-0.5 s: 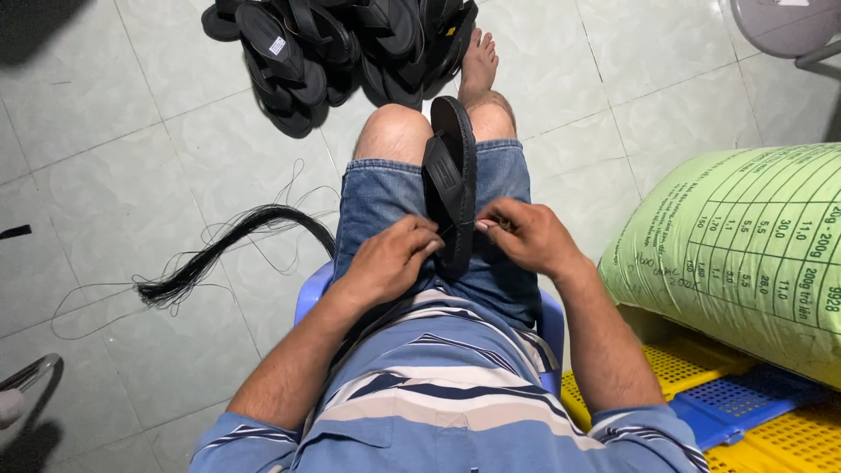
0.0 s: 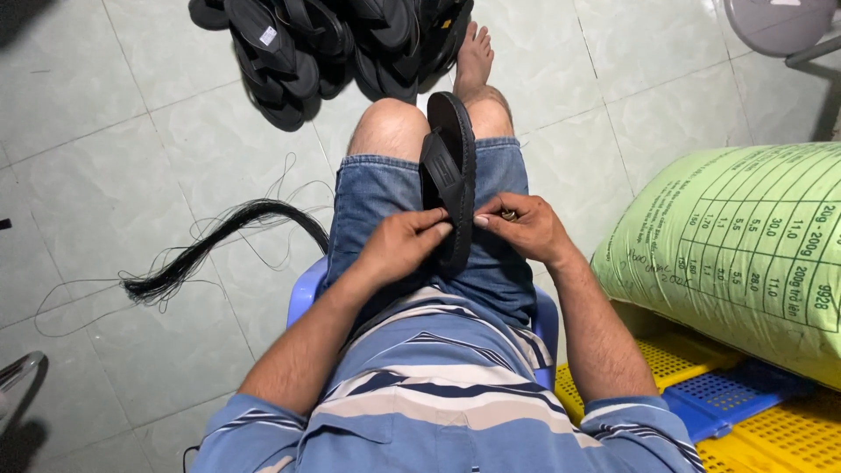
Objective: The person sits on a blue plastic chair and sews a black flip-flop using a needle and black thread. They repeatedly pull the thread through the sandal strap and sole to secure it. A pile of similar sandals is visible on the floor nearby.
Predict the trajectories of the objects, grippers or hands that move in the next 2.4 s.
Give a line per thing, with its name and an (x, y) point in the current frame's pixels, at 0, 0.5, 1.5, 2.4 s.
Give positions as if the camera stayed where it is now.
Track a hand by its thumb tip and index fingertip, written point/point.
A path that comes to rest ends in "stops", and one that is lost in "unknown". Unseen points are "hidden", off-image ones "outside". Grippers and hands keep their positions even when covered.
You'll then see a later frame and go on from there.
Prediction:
sewing needle with handle: (491, 217) hidden hidden (465, 217)
left hand: (454, 232)/(451, 212) (365, 206)/(352, 198) (462, 237)/(463, 200) (449, 227)/(450, 207)
right hand: (477, 221)/(476, 216) (498, 225)/(480, 204) (484, 238)/(469, 219) (480, 230)/(469, 216)

